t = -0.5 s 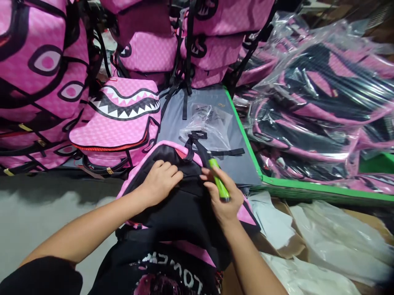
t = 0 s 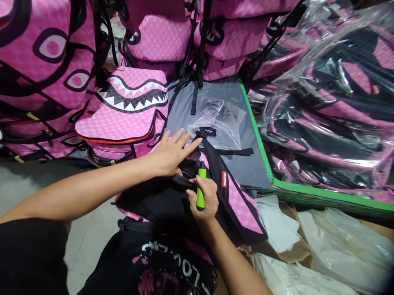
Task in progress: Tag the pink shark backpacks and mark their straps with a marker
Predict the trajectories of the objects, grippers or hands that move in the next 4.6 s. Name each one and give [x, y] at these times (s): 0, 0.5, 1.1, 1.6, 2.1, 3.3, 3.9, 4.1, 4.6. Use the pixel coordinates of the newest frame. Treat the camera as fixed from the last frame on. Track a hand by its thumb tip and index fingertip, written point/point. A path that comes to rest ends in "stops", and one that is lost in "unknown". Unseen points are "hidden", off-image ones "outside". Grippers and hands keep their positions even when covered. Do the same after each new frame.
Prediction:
green marker: [201, 187] [200, 185] [192, 180] [184, 177] [183, 179] [165, 173] [170, 172] stops
left hand: [180, 170]/[200, 142] [182, 166]/[197, 140] [171, 162]/[185, 137] [164, 167]/[184, 136] [155, 160]/[177, 136] [152, 158]/[164, 131] [154, 158]/[162, 132] stops
right hand: [189, 190]/[197, 177] [191, 187]/[200, 172] [186, 180]/[180, 176] [177, 176]/[172, 170] [177, 179]/[173, 173] [163, 174]/[161, 169] [165, 173]/[158, 167] stops

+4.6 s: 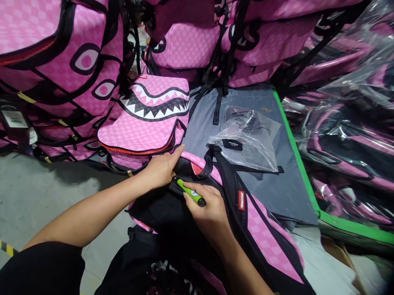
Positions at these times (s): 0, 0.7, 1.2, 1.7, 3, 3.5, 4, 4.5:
green marker: [191, 193] [186, 191] [188, 191] [189, 191] [183, 188] [186, 191] [187, 191] [192, 192]

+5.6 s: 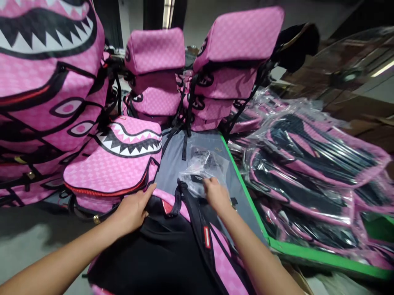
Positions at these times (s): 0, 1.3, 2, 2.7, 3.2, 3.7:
pink shark backpack with black back panel: [172, 250] [170, 270] [164, 281] [164, 275] [158, 256] [165, 263]
green marker: hidden hidden [202, 246] [195, 239] hidden hidden
small black tag: [198, 178] [196, 189] hidden hidden hidden hidden
left hand: [143, 213]/[154, 186] [148, 215]/[156, 185] [142, 235]/[137, 201] [140, 236]/[135, 202] [136, 233]/[136, 203] [139, 230]/[135, 204]
right hand: [208, 186]/[206, 185] [198, 192]/[199, 194] [164, 228]/[163, 235] [162, 230]/[158, 228] [149, 224]/[145, 225] unknown

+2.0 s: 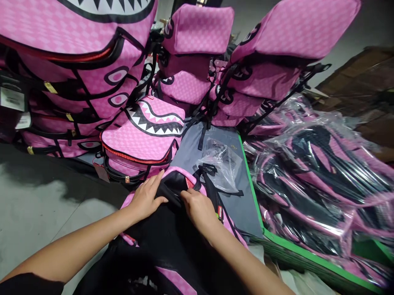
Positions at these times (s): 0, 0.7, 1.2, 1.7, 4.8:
pink shark backpack with black back panel: [179, 234] [179, 230] [175, 217] [180, 222] [262, 154]
green marker: [218, 215] [211, 209] hidden hidden hidden
left hand: [165, 197]/[164, 171] [163, 198]/[163, 171] [159, 197]/[163, 172] [163, 193]/[160, 174] [161, 169]/[159, 154]
right hand: [185, 197]/[182, 202] [182, 197]/[177, 196] [171, 191]/[167, 192] unknown

